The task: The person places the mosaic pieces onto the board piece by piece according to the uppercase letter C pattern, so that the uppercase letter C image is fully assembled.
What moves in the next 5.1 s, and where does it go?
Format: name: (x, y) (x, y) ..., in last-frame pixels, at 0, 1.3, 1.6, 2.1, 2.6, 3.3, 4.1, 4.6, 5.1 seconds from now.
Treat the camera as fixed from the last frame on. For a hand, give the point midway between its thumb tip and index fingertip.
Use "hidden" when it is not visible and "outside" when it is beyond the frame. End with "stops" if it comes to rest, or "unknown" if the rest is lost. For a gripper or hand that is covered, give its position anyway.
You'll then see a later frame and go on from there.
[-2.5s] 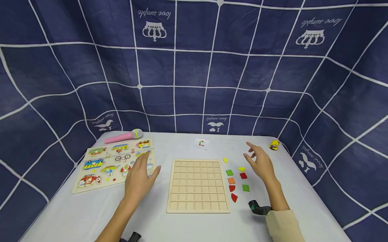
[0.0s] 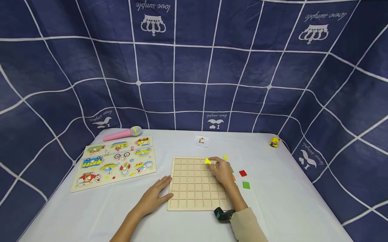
red square mosaic piece: (243, 173) hidden (243, 173) (244, 172) (223, 157) (198, 167) stops
right hand: (206, 163) (230, 166) (240, 173) (245, 175) (223, 160) (197, 168) (200, 167) (199, 166) (224, 158)

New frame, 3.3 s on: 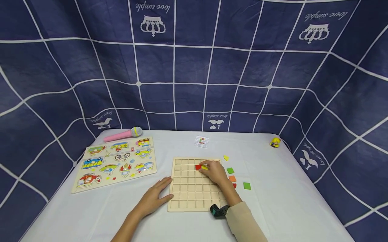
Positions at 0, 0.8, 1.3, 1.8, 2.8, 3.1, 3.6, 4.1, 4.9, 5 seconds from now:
yellow quarter-circle mosaic piece: (226, 158) (226, 158) (226, 158) (226, 158) (226, 157) (226, 157) (207, 152) (191, 165) stops
right hand: (197, 169) (200, 167) (200, 166) (225, 158) (227, 160) (227, 159) (207, 154) (190, 166) (193, 166) (198, 165)

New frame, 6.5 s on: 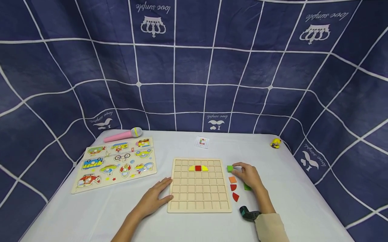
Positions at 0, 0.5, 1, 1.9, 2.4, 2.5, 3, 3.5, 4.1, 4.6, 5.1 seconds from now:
green square mosaic piece: (230, 168) (210, 160) (193, 172) stops
green square mosaic piece: (247, 188) (247, 188) (247, 188) (247, 188) (247, 187) (247, 187) (247, 186) (244, 181) (209, 178) (192, 179) (191, 180)
right hand: (231, 171) (210, 162) (193, 173) (194, 175) (221, 174) (229, 176) (247, 189) (245, 185) (208, 180) (191, 182) (189, 183)

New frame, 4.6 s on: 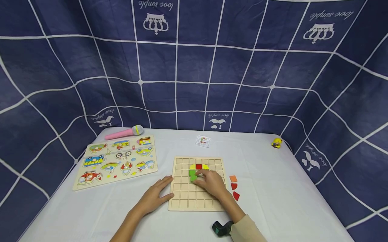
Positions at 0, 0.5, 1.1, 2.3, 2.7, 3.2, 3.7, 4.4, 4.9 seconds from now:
red quarter-circle mosaic piece: (236, 196) (236, 196) hidden (236, 193) (217, 182) (194, 184) stops
right hand: (192, 181) (190, 181) (215, 181) (237, 198) (217, 187) (194, 188) (192, 189) (221, 178) (234, 179)

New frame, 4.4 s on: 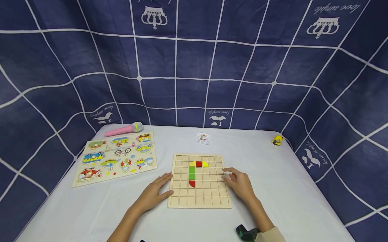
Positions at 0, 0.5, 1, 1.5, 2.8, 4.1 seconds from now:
orange square mosaic piece: (233, 176) (233, 175) (233, 176) (220, 172) (200, 184) (200, 184)
right hand: (221, 176) (233, 177) (234, 178) (221, 174) (210, 183) (229, 184)

